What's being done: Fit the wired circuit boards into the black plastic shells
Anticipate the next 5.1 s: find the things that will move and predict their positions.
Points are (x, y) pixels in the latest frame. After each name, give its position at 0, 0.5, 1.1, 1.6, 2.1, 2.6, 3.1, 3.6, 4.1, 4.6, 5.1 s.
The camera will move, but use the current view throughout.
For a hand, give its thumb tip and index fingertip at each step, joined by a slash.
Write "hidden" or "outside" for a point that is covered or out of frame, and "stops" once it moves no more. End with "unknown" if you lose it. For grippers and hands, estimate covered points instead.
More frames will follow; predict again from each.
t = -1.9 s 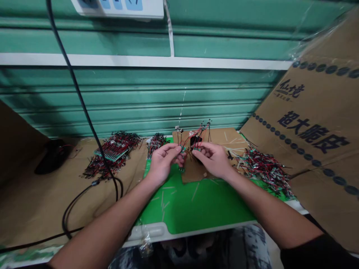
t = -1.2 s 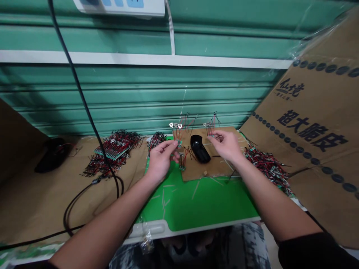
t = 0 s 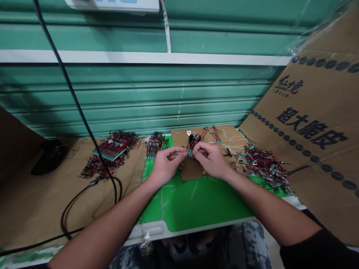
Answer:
circuit board strip with red and black wires: (190, 149) (189, 151) (189, 151) (182, 142) (185, 154) (186, 153) hidden hidden hidden hidden hidden
single wired circuit board: hidden hidden hidden (196, 149) (215, 132) (196, 150) (193, 152) (191, 152) (190, 155) (188, 153) (197, 142)
left hand: (191, 154)/(188, 153) (192, 157)/(188, 158) (192, 158)/(189, 159) (185, 148)/(182, 150) (185, 157)/(184, 160) (190, 162)/(187, 168) (189, 154)/(184, 158) (188, 155)/(187, 153) (190, 153)/(185, 158) (188, 152)/(185, 154) (187, 153)/(183, 150)
right hand: (194, 153)/(196, 158) (194, 156)/(196, 158) (194, 156)/(196, 159) (193, 161)/(195, 164) (211, 137)/(214, 139) (193, 159)/(195, 160) (194, 159)/(195, 159) (193, 160)/(195, 160) (192, 159)/(194, 159) (191, 152)/(190, 154) (196, 149)/(192, 142)

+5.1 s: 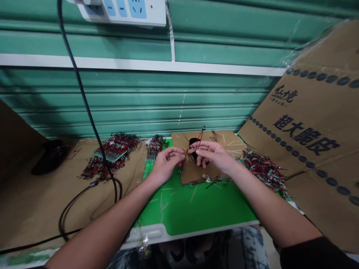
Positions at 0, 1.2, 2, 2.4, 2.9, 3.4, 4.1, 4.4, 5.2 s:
black plastic shell: (195, 146) (182, 152) (180, 156) (184, 158) (184, 160) stops
single wired circuit board: (197, 146) (196, 146) (197, 152) (196, 153) (195, 156) (194, 157) (192, 160) (192, 161) (189, 168)
left hand: (187, 156)/(184, 153) (187, 156)/(180, 149) (185, 153)/(183, 154) (188, 155)/(187, 158) stops
right hand: (196, 152)/(192, 146) (197, 150)/(194, 144) (190, 157)/(188, 150) (189, 158)/(187, 151) (189, 158)/(186, 153) (189, 158)/(184, 153) (191, 158)/(183, 154) (189, 158)/(183, 153) (187, 158)/(191, 161)

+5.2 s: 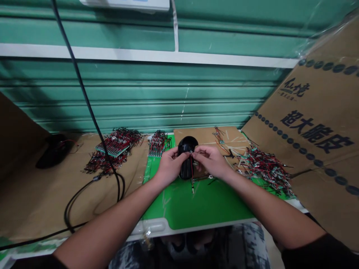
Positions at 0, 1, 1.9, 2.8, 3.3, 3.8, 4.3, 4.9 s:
black plastic shell: (187, 158) (178, 149) (190, 162) (190, 165) (189, 164) (189, 164) (186, 161) (196, 136)
single wired circuit board: (192, 164) (182, 149) (196, 152) (194, 156) (192, 155) (193, 156) (189, 156) (204, 137)
left hand: (193, 154)/(189, 154) (180, 146)/(179, 147) (197, 162)/(195, 155) (194, 152)/(197, 155) (187, 149)/(194, 154) (191, 153)/(194, 158) (188, 154)/(186, 151) (179, 145)/(177, 142)
right hand: (190, 154)/(193, 157) (188, 175)/(184, 170) (203, 144)/(202, 146) (199, 149)/(195, 148) (200, 150)/(195, 149) (199, 150)/(195, 148) (197, 166)/(188, 152) (200, 144)/(206, 138)

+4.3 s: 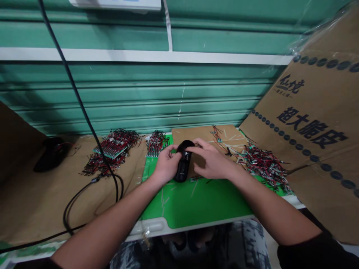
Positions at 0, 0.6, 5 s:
black plastic shell: (183, 161) (194, 135) (183, 129)
single wired circuit board: (187, 155) (201, 136) hidden
left hand: (186, 154)/(183, 150) (176, 145)/(174, 142) (187, 156)/(186, 158)
right hand: (195, 165)/(185, 152) (197, 143)/(203, 137) unknown

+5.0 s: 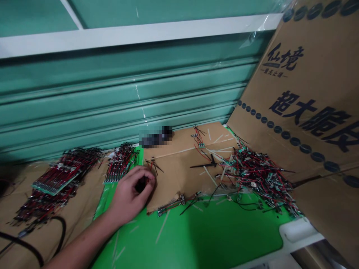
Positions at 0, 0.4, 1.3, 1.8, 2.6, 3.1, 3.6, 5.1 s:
black plastic shell: hidden hidden hidden hidden (187, 146) (199, 143) (167, 150) (146, 217)
bunch of black plastic shells: hidden hidden hidden hidden (213, 110) (214, 119) hidden (195, 145)
circuit board strip with red and black wires: (153, 166) (153, 166) (153, 166) (153, 166) (153, 166) (153, 166) (153, 173) (147, 165)
left hand: (154, 180)/(154, 182) (153, 180)/(153, 183) (153, 181)/(154, 183) (151, 182)/(153, 185) (149, 182)/(149, 187) (147, 181)/(149, 180) (152, 187)/(142, 193) (138, 184)/(142, 171)

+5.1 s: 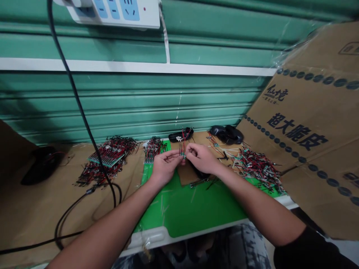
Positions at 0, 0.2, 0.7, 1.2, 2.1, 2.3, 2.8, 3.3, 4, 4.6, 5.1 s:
circuit board strip with red and black wires: (182, 150) (183, 151) (182, 152) (174, 147) (179, 151) (179, 151) (176, 146) (179, 146) stops
single wired circuit board: hidden hidden hidden (185, 147) (186, 152) (189, 152) (199, 136) (189, 153) (187, 152) (185, 155) (185, 154)
left hand: (187, 157)/(181, 153) (187, 158)/(181, 154) (187, 158)/(180, 155) (179, 152)/(173, 149) (180, 159)/(179, 156) (180, 159)/(179, 156) (176, 155)/(174, 153) (182, 154)/(179, 154) (182, 153)/(177, 158) (183, 152)/(181, 156) (184, 152)/(181, 156)
right hand: (187, 155)/(188, 157) (186, 155)/(188, 157) (185, 158)/(188, 159) (191, 158)/(193, 160) (188, 159)/(190, 158) (189, 156)/(193, 156) (198, 140)/(201, 143) (192, 156)/(193, 156) (189, 150)/(193, 152) (185, 160)/(188, 161) (186, 150)/(188, 153)

